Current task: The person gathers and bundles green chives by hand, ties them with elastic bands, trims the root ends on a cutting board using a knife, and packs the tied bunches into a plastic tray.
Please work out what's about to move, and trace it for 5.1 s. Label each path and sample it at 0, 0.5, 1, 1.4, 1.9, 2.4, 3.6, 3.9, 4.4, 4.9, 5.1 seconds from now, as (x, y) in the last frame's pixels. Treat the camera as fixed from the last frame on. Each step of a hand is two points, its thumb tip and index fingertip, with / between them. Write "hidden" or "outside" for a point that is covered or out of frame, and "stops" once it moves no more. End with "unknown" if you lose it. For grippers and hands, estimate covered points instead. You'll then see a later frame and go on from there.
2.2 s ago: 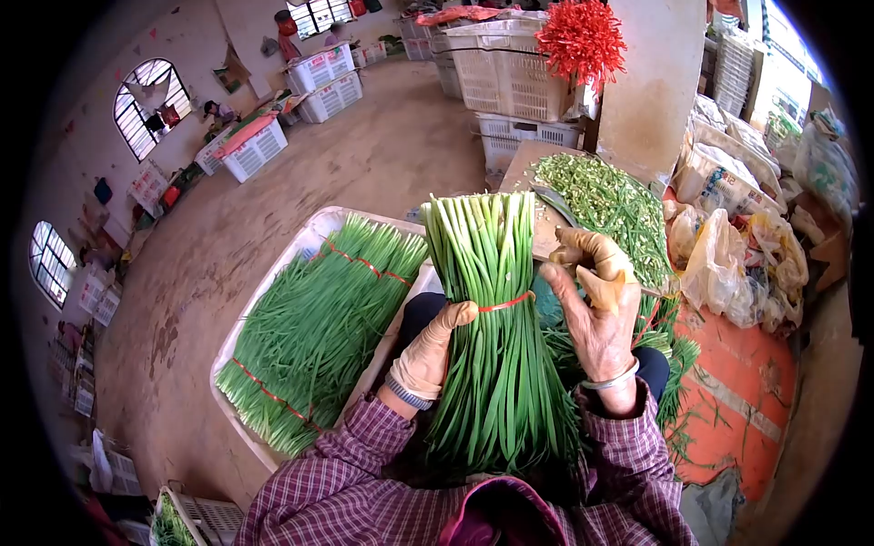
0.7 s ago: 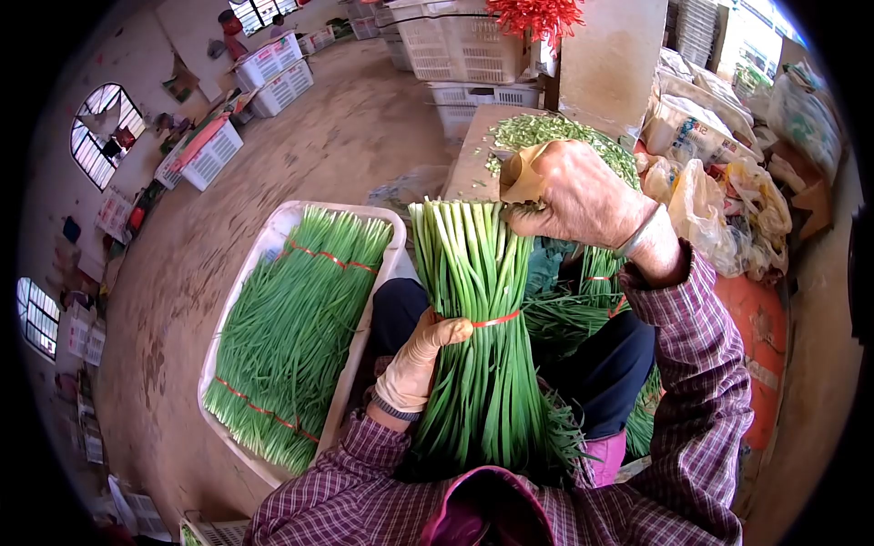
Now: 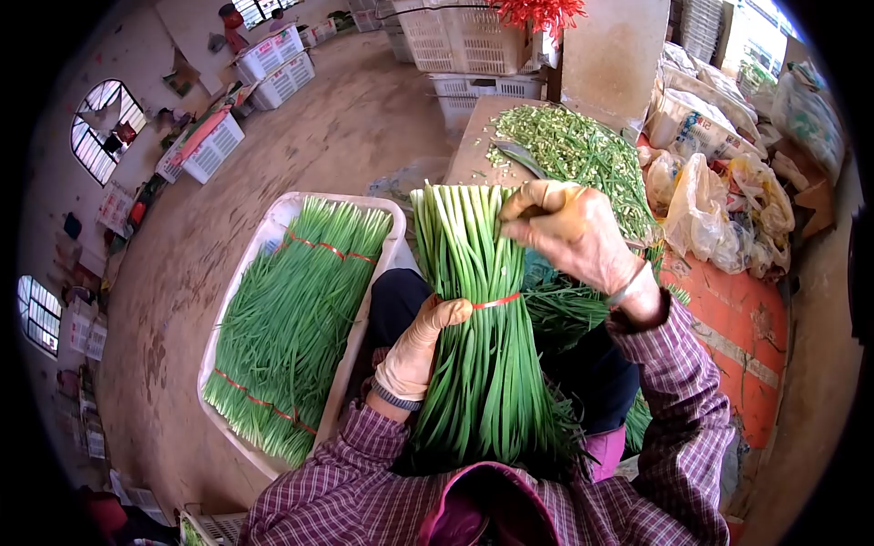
chive bunch tied with red band: (481, 321) (477, 320) (477, 323) (480, 325) (481, 321) (479, 319) (271, 248) (275, 253) (276, 273) (264, 256) (264, 256)
left hand: (458, 305)/(476, 296) (458, 301)/(476, 279) (458, 304)/(478, 277) (461, 308)/(480, 281) (466, 301)/(484, 286) (482, 298)/(495, 280) (278, 229)/(279, 227) (284, 225)/(287, 229) (290, 224)/(291, 235) (282, 247)/(273, 239) (270, 270)/(255, 260)
right hand: (524, 215)/(525, 210) (512, 247)/(508, 242) (498, 260)/(501, 258) (493, 262)/(527, 271) (525, 225)/(519, 219) (520, 181)/(531, 174) (450, 303)/(454, 304) (470, 300)/(466, 296) (644, 289)/(643, 284) (581, 433)/(582, 429) (626, 435)/(640, 422)

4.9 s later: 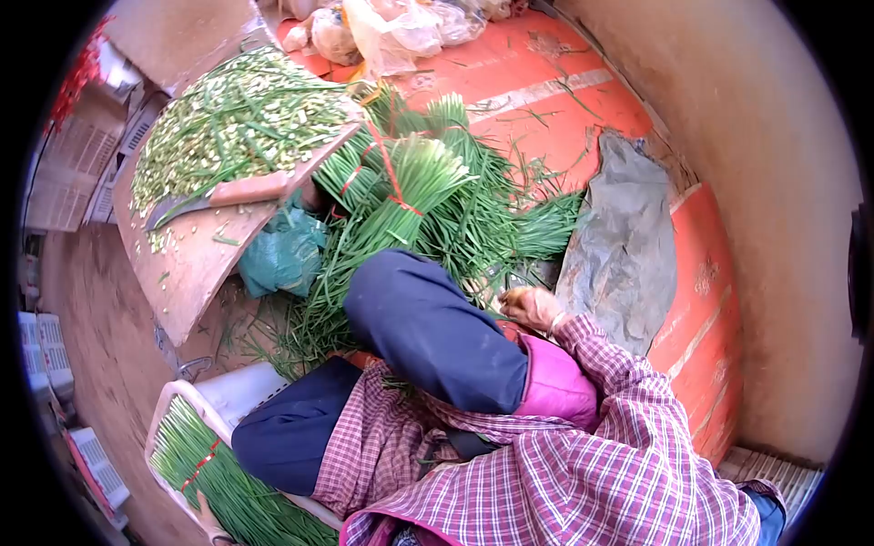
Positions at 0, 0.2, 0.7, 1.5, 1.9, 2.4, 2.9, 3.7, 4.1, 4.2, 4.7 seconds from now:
chive bunch tied with red band: (549, 225) (549, 225) (562, 214) (613, 207) (527, 198) (167, 472) hidden (155, 309) (143, 316) stops
wooden-handled knife: (212, 199) (212, 199) (212, 199) (212, 199) (212, 199) (212, 190) (213, 182) (221, 110) (220, 132) (228, 130) (230, 114)
left hand: (195, 489)/(187, 490) (216, 512)/(206, 517) (216, 512)/(196, 519) (375, 358)/(306, 263) outside/(236, 332) unknown
right hand: (507, 309)/(503, 302) (542, 259)/(541, 236) (544, 256)/(521, 220) (651, 243)/(616, 190) (591, 250)/(516, 167) (252, 487)/(128, 440) (246, 281)/(239, 265) (201, 164)/(201, 142) (220, 194)/(213, 165) (220, 195)/(219, 171) (212, 191)/(223, 176)

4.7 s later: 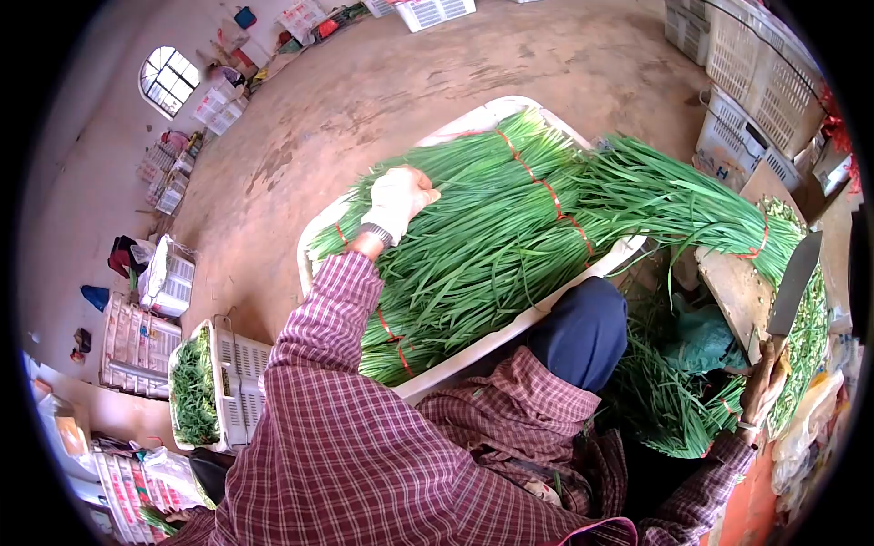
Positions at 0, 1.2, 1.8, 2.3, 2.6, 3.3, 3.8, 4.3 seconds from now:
chive bunch tied with red band: (690, 207) (690, 207) (690, 207) (690, 207) (690, 207) (690, 207) (703, 195) (685, 214)
wooden-handled knife: (788, 307) (785, 314) (787, 316) (785, 319) (785, 316) (804, 321) (789, 322) (780, 312)
left hand: (434, 196)/(424, 189) (454, 175)/(454, 175) (456, 171)/(456, 163) (462, 171)/(459, 166) (457, 158)/(454, 158) (657, 370)/(713, 331) (764, 276)/(785, 212) (738, 314)/(780, 259)
right hand: (773, 344)/(771, 336) (771, 345)/(763, 347) (768, 346)/(762, 347) (770, 347)/(761, 349) (771, 344)/(761, 349) (790, 355)/(793, 349) (791, 373)/(789, 364) (792, 384)/(800, 371)

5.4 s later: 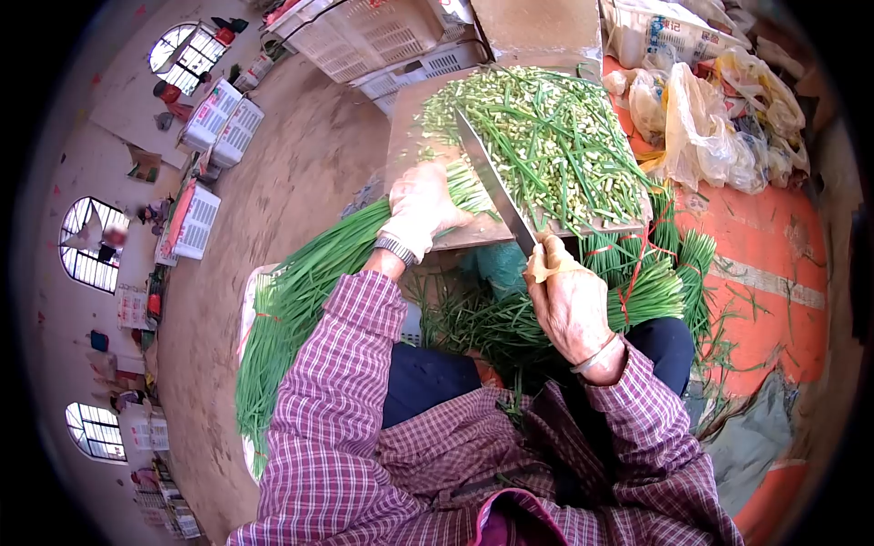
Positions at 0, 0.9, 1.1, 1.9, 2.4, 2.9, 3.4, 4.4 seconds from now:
chive bunch tied with red band: (362, 235) (368, 231) (369, 232) (371, 235) (368, 236) (357, 255) (347, 267) (323, 284)
wooden-handled knife: (508, 205) (513, 208) (510, 205) (473, 163) (497, 172) (503, 142) stops
left hand: (469, 218)/(446, 166) (470, 216)/(446, 170) (470, 214)/(448, 167) (472, 214)/(452, 178) (472, 213)/(448, 169) (470, 278)/(468, 255) (388, 266)/(407, 248) (364, 307)/(368, 282)
right hand: (534, 259)/(536, 242) (532, 259)/(535, 246) (531, 253)/(538, 249) (497, 209)/(508, 209) (518, 187)/(522, 186) (473, 138)/(473, 108) (411, 272)/(385, 208) (379, 317)/(387, 318)

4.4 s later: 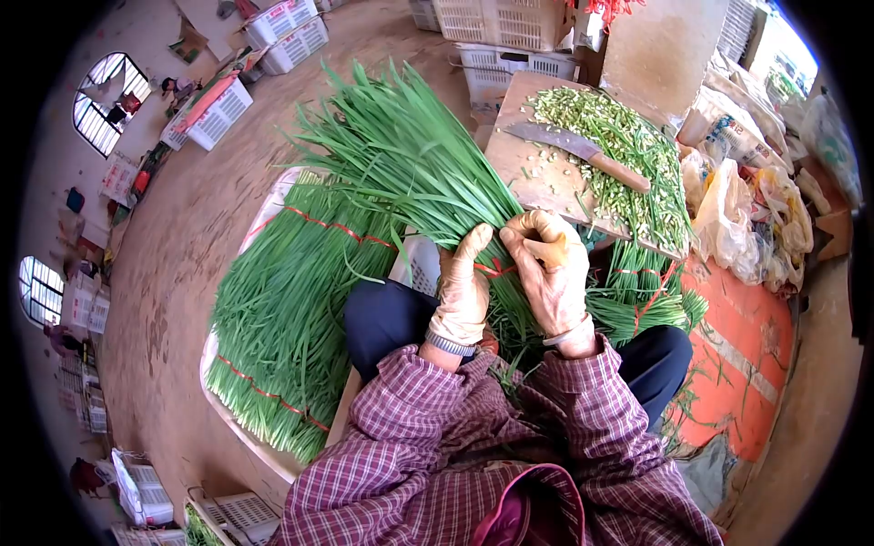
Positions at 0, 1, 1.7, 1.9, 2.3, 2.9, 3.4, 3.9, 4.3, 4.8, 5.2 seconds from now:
chive bunch tied with red band: (437, 191) (502, 193) (493, 207) (495, 210) (537, 197) (544, 201) (540, 223) (521, 228) (523, 225) (537, 233) (549, 236)
left hand: (476, 228)/(476, 210) (533, 258)/(522, 225) (508, 245)/(508, 227) (506, 244)/(507, 223) (527, 266)/(515, 233) (524, 273)/(516, 247) (510, 265)/(501, 236) (507, 263)/(494, 237) (520, 265)/(509, 238) (527, 270)/(521, 250) (546, 283)/(538, 261)
right hand: (507, 239)/(512, 243) (558, 237)/(560, 237) (567, 281)/(569, 279) (538, 378)/(528, 383) (568, 229)/(580, 198) (563, 220)/(595, 175) (589, 213)/(587, 206) (636, 235)/(639, 231) (550, 229)/(553, 229) (640, 175)/(624, 156) (544, 125)/(545, 146)

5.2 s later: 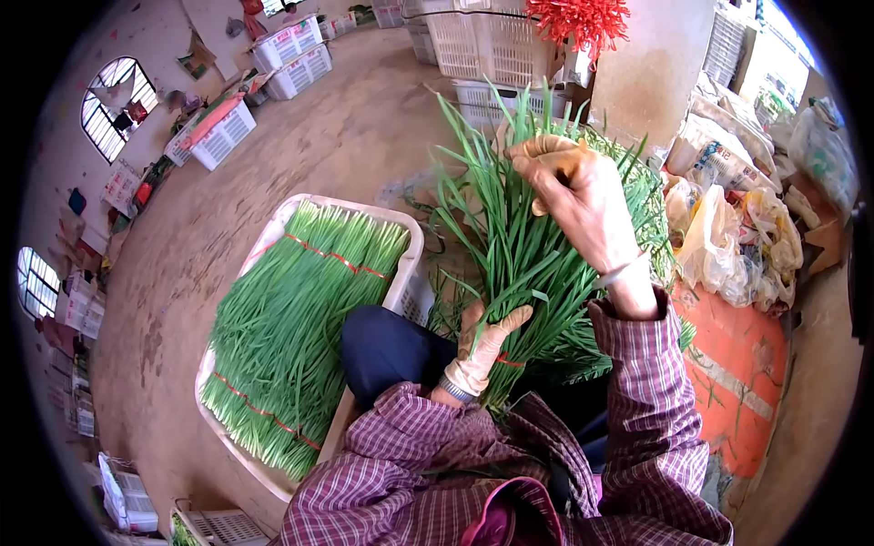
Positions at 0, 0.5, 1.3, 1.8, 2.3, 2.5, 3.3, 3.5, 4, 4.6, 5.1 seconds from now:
chive bunch tied with red band: (533, 266) (533, 263) (545, 276) (481, 264) (513, 296) (539, 247) (423, 305) (413, 322) (429, 364) (416, 357) (422, 364)
left hand: (530, 310)/(523, 290) (528, 315)/(527, 299) (535, 325)/(525, 302) (491, 284)/(495, 265) (553, 278)/(523, 216) (418, 306)/(432, 333) (378, 347)/(408, 306) (379, 361)/(396, 331) (376, 401)/(384, 389) (369, 398)/(376, 390) (377, 402)/(383, 396)
right hand: (524, 167)/(526, 185) (517, 165)/(513, 168) (507, 194)/(518, 197) (615, 228)/(618, 186) (451, 354)/(473, 294) (426, 366)/(440, 309) (425, 402)/(416, 366) (439, 351)/(426, 325) (533, 351)/(527, 346) (598, 340)/(586, 343) (490, 347)/(498, 370)

